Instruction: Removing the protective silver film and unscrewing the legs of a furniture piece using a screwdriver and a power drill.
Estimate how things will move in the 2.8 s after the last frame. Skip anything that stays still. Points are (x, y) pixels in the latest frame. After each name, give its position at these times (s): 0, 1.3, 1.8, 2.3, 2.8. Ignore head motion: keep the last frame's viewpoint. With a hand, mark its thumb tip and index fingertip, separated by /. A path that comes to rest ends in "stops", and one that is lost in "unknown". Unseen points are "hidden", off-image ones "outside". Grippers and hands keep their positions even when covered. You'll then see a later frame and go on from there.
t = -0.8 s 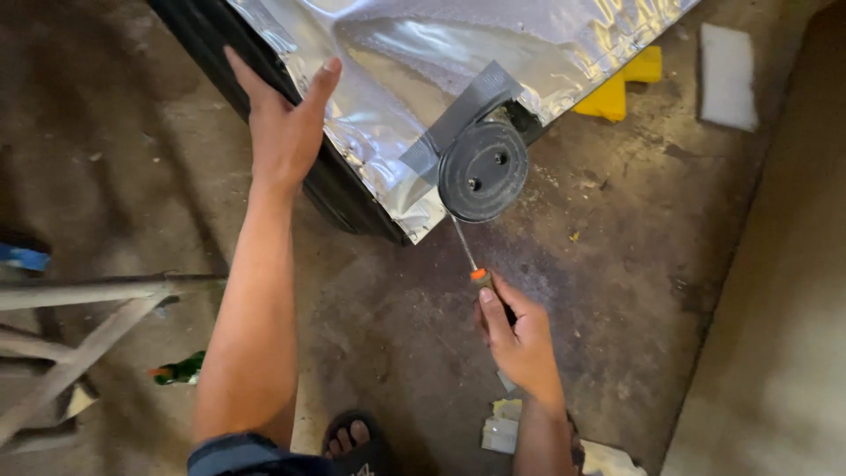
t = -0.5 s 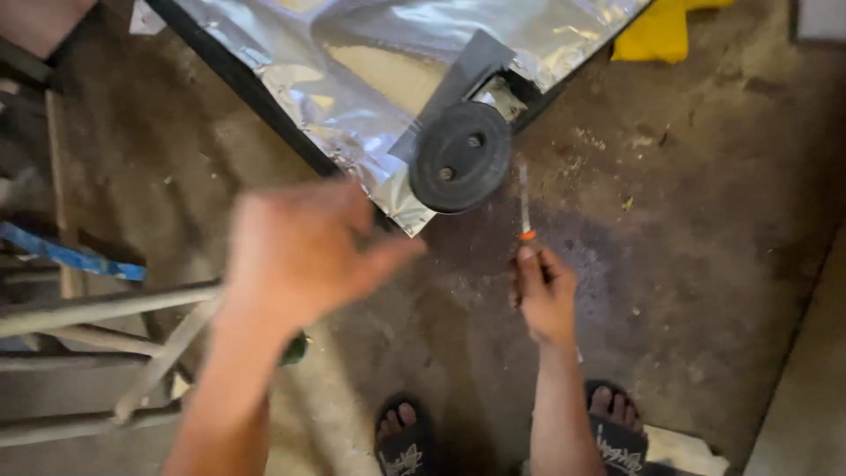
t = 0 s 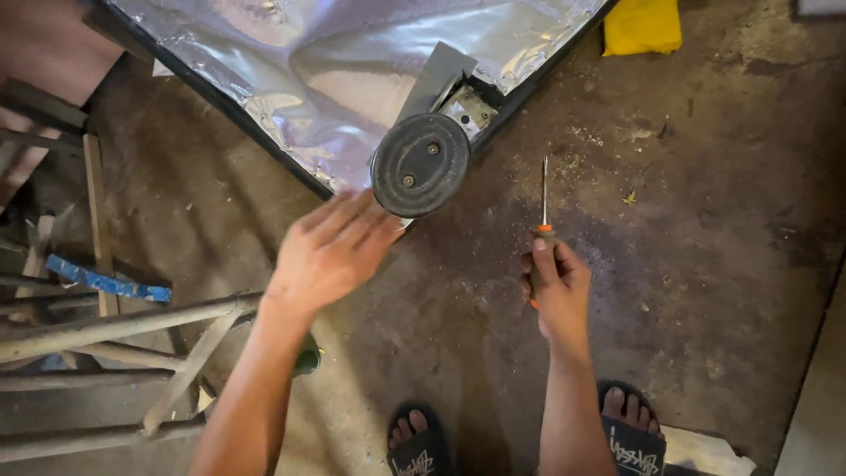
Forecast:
orange-handled screwdriver: (545, 230) (583, 242) outside hidden hidden
silver protective film: (350, 59) hidden outside hidden hidden
right hand: (538, 240)/(524, 246) (587, 227)/(570, 237) unknown

